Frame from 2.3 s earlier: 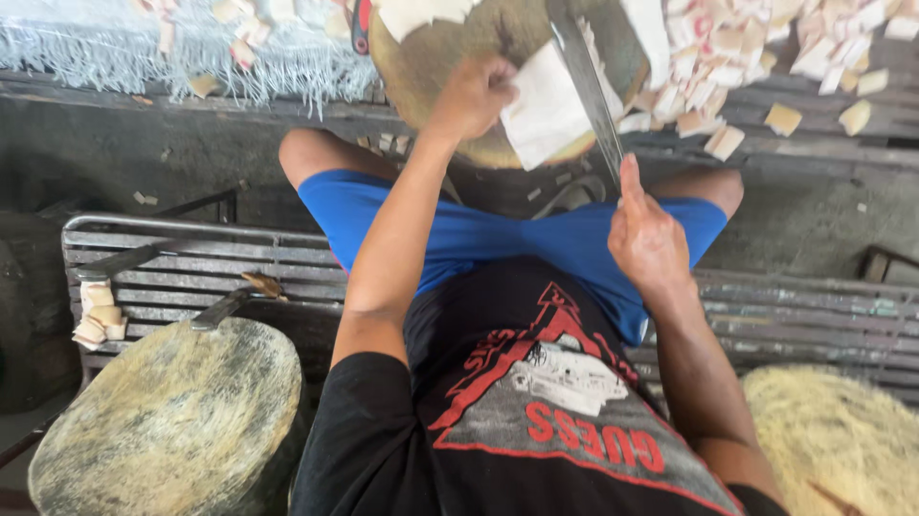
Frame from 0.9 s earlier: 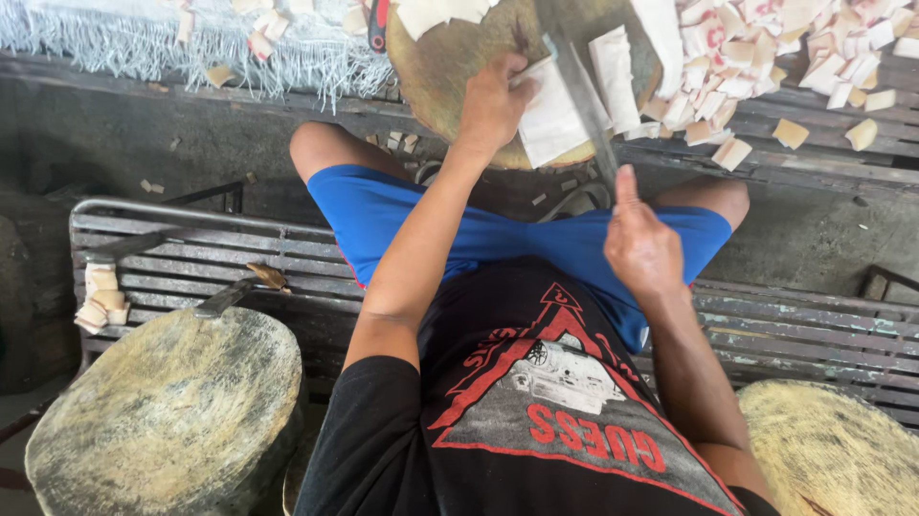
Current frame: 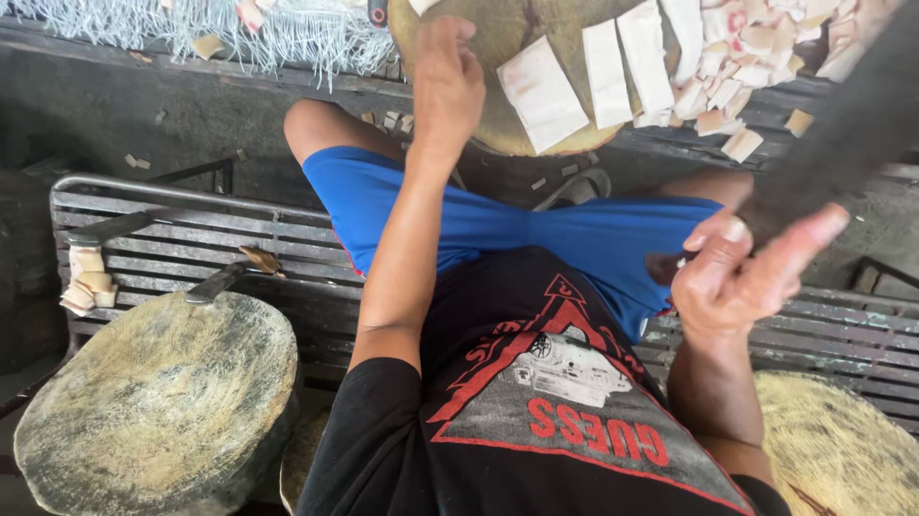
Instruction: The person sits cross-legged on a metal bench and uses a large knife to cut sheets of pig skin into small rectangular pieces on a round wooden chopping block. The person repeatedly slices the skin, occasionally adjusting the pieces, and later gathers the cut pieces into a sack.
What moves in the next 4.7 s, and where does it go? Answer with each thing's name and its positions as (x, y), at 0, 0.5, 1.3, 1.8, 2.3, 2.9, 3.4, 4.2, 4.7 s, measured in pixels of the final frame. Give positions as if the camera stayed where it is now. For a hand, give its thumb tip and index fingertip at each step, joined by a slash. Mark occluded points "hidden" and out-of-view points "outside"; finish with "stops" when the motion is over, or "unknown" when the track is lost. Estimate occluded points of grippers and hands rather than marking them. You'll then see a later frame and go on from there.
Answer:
large knife: (833, 122) (638, 101) (766, 111) (741, 98) (711, 98) (774, 94) (775, 90) (743, 89) (761, 93)
pig skin piece: (543, 95) (557, 113) (609, 114) (567, 19) stops
pig skin strip: hidden hidden hidden hidden hidden (640, 77) (662, 81) (641, 84) (643, 82)
left hand: (472, 60)/(470, 30) (531, 106)/(565, 52) (580, 102)/(653, 58) (531, 13)/outside unknown
right hand: (717, 224)/(796, 197) (634, 210)/(664, 160) (706, 218)/(759, 179) (690, 207)/(740, 165) (672, 214)/(718, 162) (703, 211)/(757, 170) (709, 211)/(760, 170) (712, 216)/(762, 168) (709, 215)/(759, 175)

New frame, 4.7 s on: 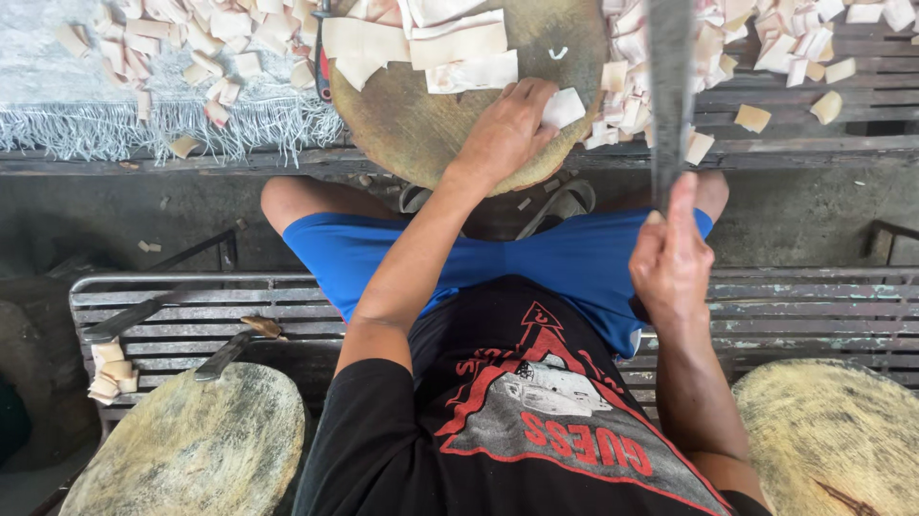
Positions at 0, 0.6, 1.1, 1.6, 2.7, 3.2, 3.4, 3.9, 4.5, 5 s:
large knife: (671, 100) (644, 114) (619, 111) (683, 93) (646, 108) (678, 96) (611, 100) (614, 97) (634, 101) (625, 108)
pig skin strip: hidden hidden (463, 39) (471, 40) (560, 104) (569, 111) (553, 117) (563, 110) stops
left hand: (551, 133)/(550, 88) (537, 127)/(526, 84) (534, 122)/(538, 100) (457, 62)/(445, 34) (558, 117)/(540, 85) (547, 145)/(550, 98) (526, 151)/(527, 104) (535, 138)/(537, 106) (536, 123)/(539, 100) (474, 93)/(467, 44)
right hand: (653, 219)/(685, 177) (640, 232)/(670, 192) (625, 224)/(646, 173) (669, 203)/(694, 157) (637, 216)/(665, 168) (648, 214)/(681, 176) (636, 213)/(652, 166) (631, 219)/(650, 171) (645, 225)/(668, 180) (631, 232)/(651, 184)

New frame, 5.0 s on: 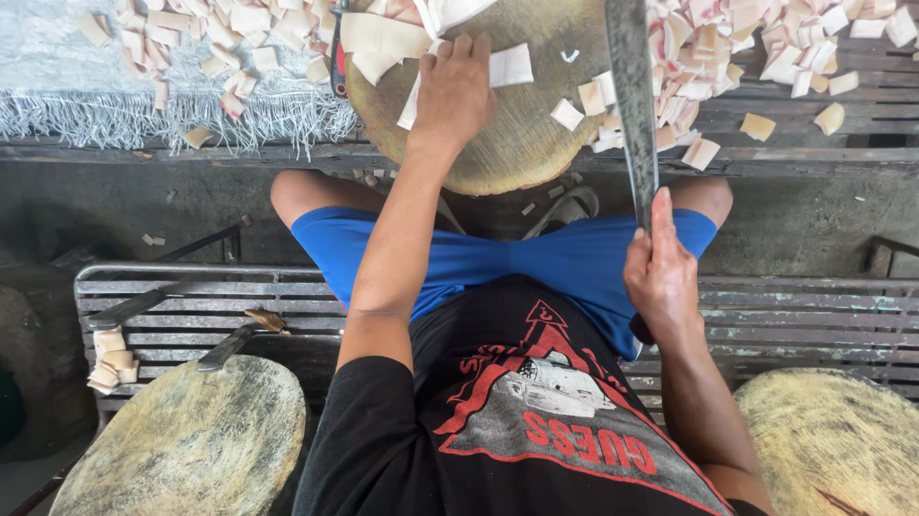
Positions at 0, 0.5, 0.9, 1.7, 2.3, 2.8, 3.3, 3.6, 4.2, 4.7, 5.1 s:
large knife: (636, 115) (667, 102) (603, 110) (654, 110) (564, 119) (605, 105) (736, 110) (608, 115) (685, 114) (683, 119) (622, 119)
pig skin piece: (503, 66) (586, 113) (565, 119) (561, 116) (546, 123) hidden hidden hidden hidden hidden hidden
pig skin strip: (411, 103) (411, 103) (411, 103) (411, 103) (411, 103) (455, 71) (590, 121) (570, 133) (563, 127) stops
left hand: (486, 96)/(482, 47) (567, 137)/(562, 102) (528, 152)/(526, 122) (537, 141)/(533, 119) (537, 148)/(531, 111) (467, 113)/(437, 77) (556, 152)/(557, 114) (539, 161)/(539, 129) (545, 147)/(539, 128) (547, 149)/(536, 126) (500, 123)/(494, 90)
right hand: (638, 238)/(659, 190) (669, 208)/(698, 164) (639, 223)/(654, 189) (641, 225)/(663, 189) (607, 237)/(615, 189) (639, 220)/(650, 175) (685, 225)/(728, 191) (642, 231)/(658, 189) (660, 231)/(689, 191) (653, 241)/(669, 222) (632, 237)/(653, 194)

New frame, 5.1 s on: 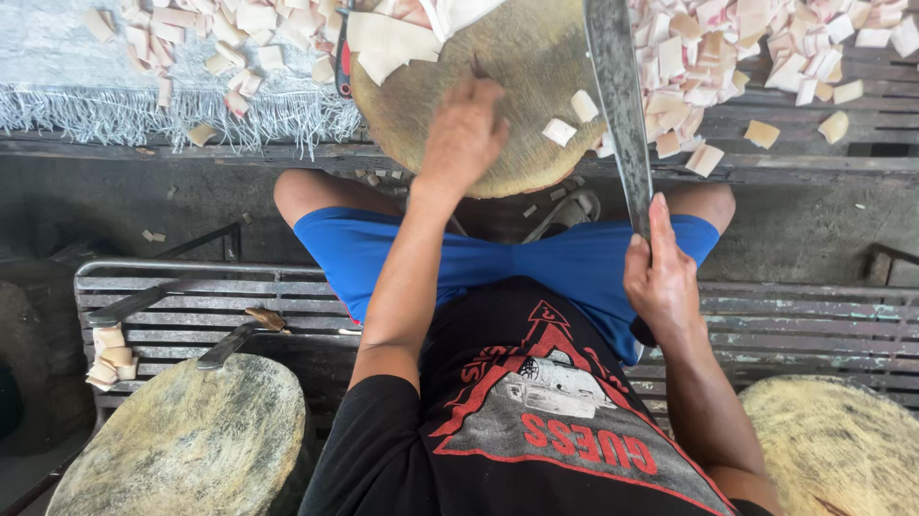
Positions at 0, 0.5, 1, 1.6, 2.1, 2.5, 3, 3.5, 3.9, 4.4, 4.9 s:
large knife: (623, 122) (713, 91) (671, 118) (641, 119) (604, 119) (639, 111) (626, 111) (589, 124) (560, 135) (691, 96) (650, 115)
pig skin strip: (471, 11) outside (560, 92) (576, 115) (580, 124) (555, 133) (557, 129) (547, 132) (543, 135) hidden hidden
pig skin strip: hidden hidden hidden hidden hidden hidden hidden (383, 37) (383, 37) (373, 29) (579, 127)
left hand: (502, 125)/(496, 93) (485, 29)/outside (546, 113)/(547, 93) (566, 142)/(567, 110) (566, 150)/(567, 105) (525, 169)/(531, 133) (540, 160)/(540, 128) (539, 161)/(529, 128) (435, 100)/(434, 46) (408, 76)/(385, 49) (529, 141)/(558, 108)
right hand: (633, 240)/(654, 197) (691, 206)/(722, 164) (662, 224)/(691, 183) (646, 228)/(673, 183) (643, 228)/(660, 186) (640, 230)/(665, 193) (634, 231)/(656, 191) (622, 243)/(639, 200) (614, 256)/(622, 212) (684, 198)/(709, 155) (645, 221)/(676, 172)

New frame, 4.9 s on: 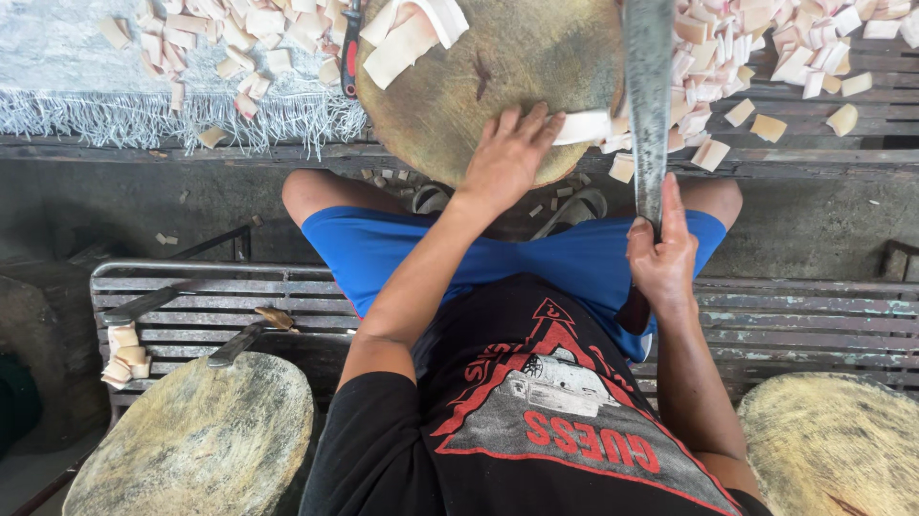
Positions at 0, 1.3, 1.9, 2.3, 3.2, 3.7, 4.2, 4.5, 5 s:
large knife: (649, 115) (654, 112) (549, 130) (530, 162) (662, 114) (670, 112) (606, 113) (672, 111) (696, 111)
pig skin strip: (577, 128) (542, 137) (530, 139) (533, 143) hidden hidden hidden hidden hidden
pig skin strip: (401, 50) (401, 50) (401, 50) (405, 39) (559, 118) (549, 130) (540, 133) stops
left hand: (528, 141)/(556, 108) (506, 148)/(519, 134) (512, 147)/(515, 138) (427, 87)/(411, 49) (516, 143)/(535, 116) (500, 166)/(511, 142) (489, 163)/(505, 143) (493, 162)/(509, 141) (501, 158)/(516, 138)
right hand: (644, 220)/(676, 171) (639, 235)/(660, 198) (611, 248)/(613, 204) (615, 259)/(613, 219) (657, 223)/(685, 177) (653, 225)/(683, 191) (632, 226)/(646, 186) (655, 230)/(682, 188) (657, 233)/(691, 195)

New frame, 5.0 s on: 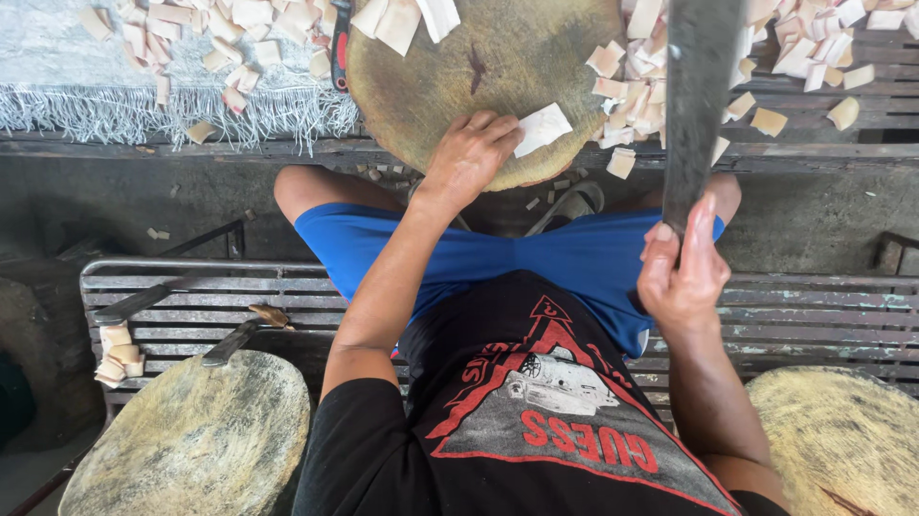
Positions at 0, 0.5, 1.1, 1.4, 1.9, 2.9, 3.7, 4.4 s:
large knife: (698, 107) (678, 113) (533, 166) (693, 79) (658, 95) (639, 114) (676, 109) (574, 124)
pig skin strip: (540, 129) (537, 133) (522, 139) hidden hidden hidden hidden hidden
pig skin strip: (398, 26) (398, 26) (398, 26) (400, 22) (410, 8) (559, 135) (548, 139) (542, 145)
left hand: (500, 154)/(515, 134) (503, 152)/(519, 135) (426, 77)/(425, 58) (402, 40)/outside outside (539, 146)/(531, 122) (520, 170)/(510, 148) (535, 161)/(522, 143)
right hand: (658, 231)/(692, 193) (651, 239)/(680, 200) (614, 258)/(608, 216) (685, 191)/(706, 142) (665, 210)/(689, 160) (647, 224)/(673, 174) (663, 237)/(699, 197) (627, 242)/(633, 197)

